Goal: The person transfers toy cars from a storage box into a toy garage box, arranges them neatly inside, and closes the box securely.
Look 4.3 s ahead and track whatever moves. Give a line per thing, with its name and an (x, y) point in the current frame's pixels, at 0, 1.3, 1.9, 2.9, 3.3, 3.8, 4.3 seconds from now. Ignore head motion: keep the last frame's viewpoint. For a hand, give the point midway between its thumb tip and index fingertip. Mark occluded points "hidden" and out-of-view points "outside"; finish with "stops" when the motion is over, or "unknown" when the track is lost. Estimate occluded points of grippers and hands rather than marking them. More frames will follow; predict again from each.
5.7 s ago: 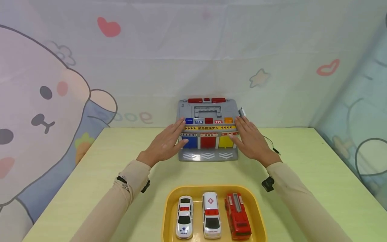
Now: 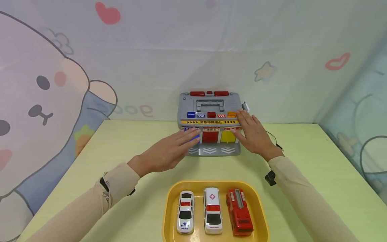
left hand: (194, 145) (196, 204) (193, 213) (189, 219) stops

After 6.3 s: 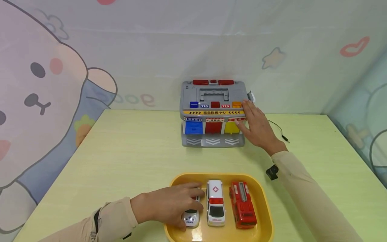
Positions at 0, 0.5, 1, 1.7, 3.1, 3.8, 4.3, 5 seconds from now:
white toy police car: (192, 208) (192, 208) (191, 208) (191, 194) (181, 157) (177, 150) (183, 152) (191, 148)
left hand: (195, 215) (195, 215) (193, 217) (195, 201) (184, 164) (180, 156) (186, 157) (195, 154)

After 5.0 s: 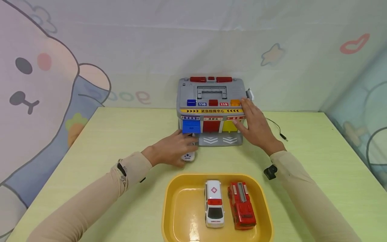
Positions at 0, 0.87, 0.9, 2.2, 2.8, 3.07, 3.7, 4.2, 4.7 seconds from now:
white toy police car: (189, 147) (191, 144) (191, 144) (192, 139) (192, 139) (192, 139) hidden hidden hidden
left hand: (192, 153) (194, 149) (194, 149) (191, 150) (191, 150) (190, 149) (193, 145) stops

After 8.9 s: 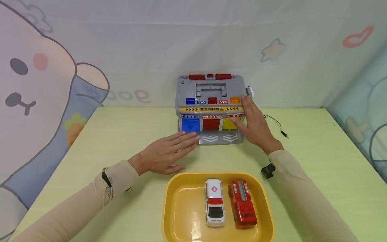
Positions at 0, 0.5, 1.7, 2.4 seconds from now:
left hand: (191, 154) (193, 149) (192, 145) (192, 144)

